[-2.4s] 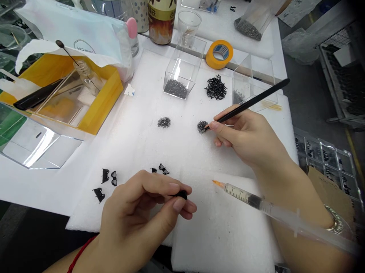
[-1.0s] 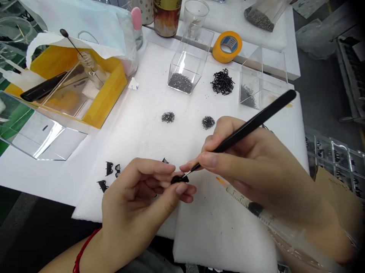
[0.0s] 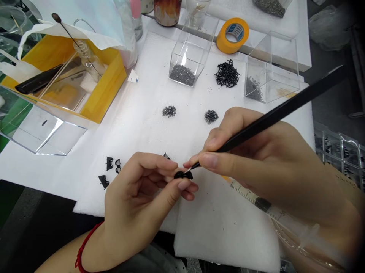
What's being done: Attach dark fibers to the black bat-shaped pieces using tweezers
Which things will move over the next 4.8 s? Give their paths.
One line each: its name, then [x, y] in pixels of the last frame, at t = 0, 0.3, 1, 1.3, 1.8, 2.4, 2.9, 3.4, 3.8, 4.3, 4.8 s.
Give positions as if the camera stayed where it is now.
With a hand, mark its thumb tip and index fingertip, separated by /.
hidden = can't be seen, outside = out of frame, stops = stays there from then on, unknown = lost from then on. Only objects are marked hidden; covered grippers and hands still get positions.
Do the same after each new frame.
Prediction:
black tweezers: [265, 121] [270, 121] [261, 116] [252, 118] [251, 120] [250, 123] [251, 120] [247, 122] [249, 121] [250, 123] [241, 112]
black bat-shaped piece: [183, 175] [184, 176] [184, 176] [185, 176] [185, 177] [186, 179] [184, 178] [184, 178] [185, 178] [188, 186] [116, 181]
left hand: [184, 180]/[179, 169] [184, 183]/[179, 172] [182, 185]/[181, 175] [183, 184]/[183, 172] [184, 185]/[184, 173] [185, 187]/[185, 174] [182, 183]/[181, 173] [184, 184]/[183, 173] [184, 185]/[182, 174] [186, 194]/[186, 181] [112, 188]/[108, 188]
right hand: [203, 163]/[214, 150] [201, 161]/[213, 152] [202, 157]/[213, 148] [199, 156]/[206, 150] [199, 156]/[204, 152] [200, 162]/[207, 156] [201, 156]/[210, 149] [199, 158]/[210, 152] [198, 154]/[208, 150] [198, 160]/[209, 156] [211, 118]/[214, 127]

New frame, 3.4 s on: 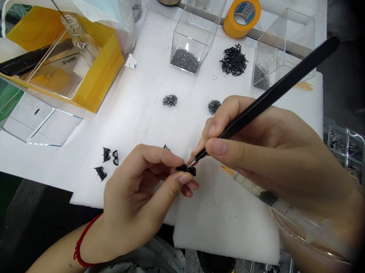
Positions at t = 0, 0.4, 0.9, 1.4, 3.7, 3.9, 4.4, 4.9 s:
black tweezers: [263, 102] [266, 101] [268, 103] [252, 95] [237, 66] [236, 67] [233, 62] [236, 61]
black bat-shaped piece: [186, 169] [187, 170] [190, 177] [112, 172] [103, 155] stops
left hand: [185, 175]/[184, 163] [185, 177]/[184, 164] [187, 186]/[188, 172] [108, 179]/[102, 178] [164, 194]/[189, 188] [162, 192]/[185, 185] [159, 192]/[182, 186] [159, 191]/[185, 191]
right hand: [204, 147]/[216, 139] [202, 143]/[214, 138] [202, 149]/[215, 145] [217, 103]/[221, 115] [185, 90]/[191, 91] [184, 90]/[190, 92] [189, 97]/[196, 96] [185, 94]/[189, 94]

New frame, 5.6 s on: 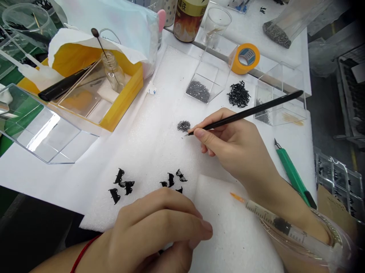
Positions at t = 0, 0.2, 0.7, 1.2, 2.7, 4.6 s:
black tweezers: [244, 114] [242, 114] [249, 111] [263, 135] [258, 137] [294, 140]
black bat-shaped piece: hidden hidden [195, 215] [185, 197] [186, 196] [187, 206]
left hand: [178, 225]/[211, 230] [179, 228]/[211, 233] [183, 219]/[206, 208] [179, 204]/[192, 186] [177, 202]/[192, 191] [173, 205]/[194, 202]
right hand: [194, 130]/[196, 130] [194, 130]/[196, 131] [198, 131]/[204, 133] [205, 178]/[219, 173] [203, 182]/[213, 174] [234, 142]/[237, 144]

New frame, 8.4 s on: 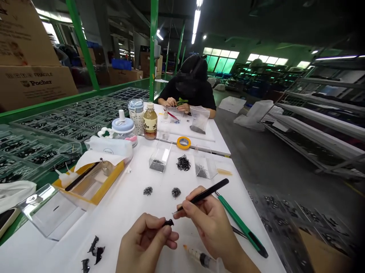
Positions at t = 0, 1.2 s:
black tweezers: [201, 196] [197, 201]
right hand: [184, 200]/[186, 201] [173, 210]/[179, 212]

